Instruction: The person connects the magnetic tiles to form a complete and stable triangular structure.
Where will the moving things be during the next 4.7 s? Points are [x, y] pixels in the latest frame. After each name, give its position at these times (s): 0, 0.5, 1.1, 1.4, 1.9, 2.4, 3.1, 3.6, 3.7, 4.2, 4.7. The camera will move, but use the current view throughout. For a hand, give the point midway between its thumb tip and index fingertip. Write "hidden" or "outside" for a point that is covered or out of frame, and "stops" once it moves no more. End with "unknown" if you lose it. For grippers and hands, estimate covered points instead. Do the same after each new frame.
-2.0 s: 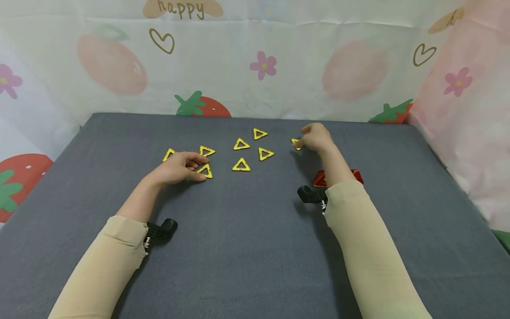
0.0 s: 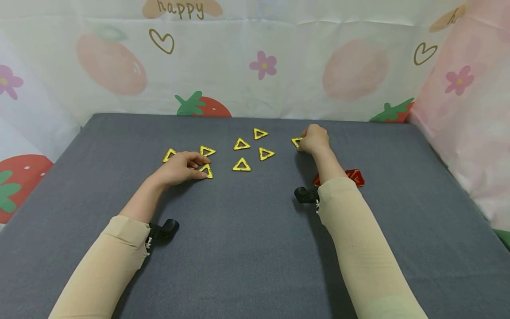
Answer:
yellow and red triangular magnetic tile: [298, 143] [298, 143] [281, 131] [268, 156] [257, 197] [250, 212] [245, 224] [242, 229] stops
right hand: [293, 143] [293, 142] [278, 131] [264, 153] [253, 190] [246, 205] [245, 222] stops

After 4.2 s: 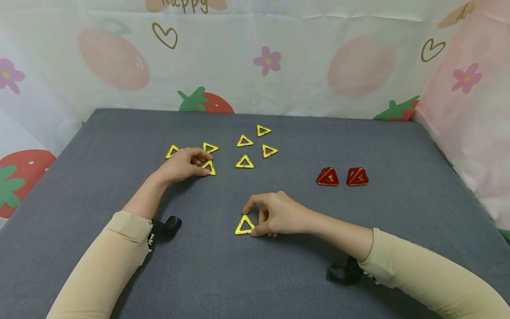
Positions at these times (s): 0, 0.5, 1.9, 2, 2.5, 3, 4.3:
yellow and red triangular magnetic tile: [208, 169] [205, 169] [233, 215] [233, 215] [236, 220] stops
left hand: [211, 165] [207, 164] [234, 209] [234, 210] [235, 216] [237, 220] [238, 222]

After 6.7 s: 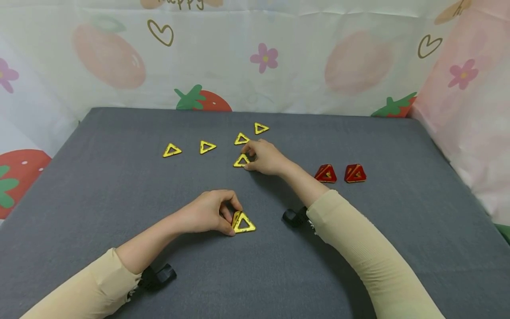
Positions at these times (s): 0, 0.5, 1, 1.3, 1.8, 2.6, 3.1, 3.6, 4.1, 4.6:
yellow and red triangular magnetic tile: [242, 161] [246, 161] [248, 159] [251, 168] [259, 193] [254, 215] [252, 215] [249, 216] stops
right hand: [241, 160] [244, 157] [244, 157] [248, 164] [255, 186] [252, 208] [247, 209] [243, 213] stops

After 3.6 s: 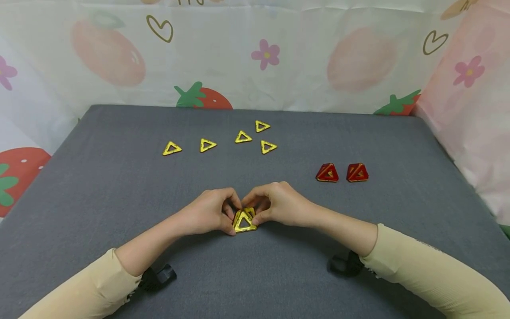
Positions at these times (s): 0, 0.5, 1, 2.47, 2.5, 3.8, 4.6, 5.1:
right hand: [244, 212] [243, 214] [244, 216] [246, 192] [246, 190] [261, 144] [261, 146] [262, 149]

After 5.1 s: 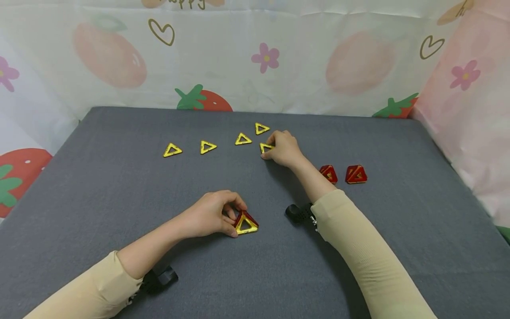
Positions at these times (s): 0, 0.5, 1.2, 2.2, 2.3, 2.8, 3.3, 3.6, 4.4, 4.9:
yellow and red triangular magnetic tile: [266, 149] [264, 149] [260, 153] [258, 186] [259, 190] [249, 216] [246, 228] stops
right hand: [261, 151] [260, 146] [256, 150] [257, 185] [257, 189] [247, 207] [243, 222] [242, 223] [247, 217] [252, 226]

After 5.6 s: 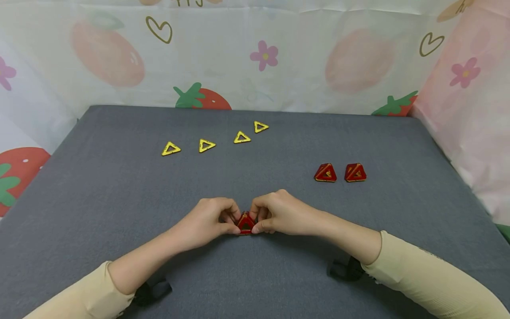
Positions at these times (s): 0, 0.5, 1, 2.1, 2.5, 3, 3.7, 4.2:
yellow and red triangular magnetic tile: [245, 228] [245, 227] [255, 213] [324, 198] [353, 200] [368, 197] stops
yellow and red triangular magnetic tile: [241, 222] [240, 221] [250, 208] [319, 192] [349, 194] [364, 192] stops
yellow and red triangular magnetic tile: [250, 221] [250, 220] [259, 207] [330, 191] [358, 193] [373, 190] stops
yellow and red triangular magnetic tile: [245, 226] [245, 226] [255, 210] [326, 195] [355, 198] [370, 194] stops
left hand: [238, 223] [238, 223] [248, 212] [312, 197] [338, 202] [354, 198] [348, 193] [348, 192]
right hand: [250, 224] [250, 224] [257, 210] [324, 194] [349, 195] [363, 191] [358, 193] [358, 192]

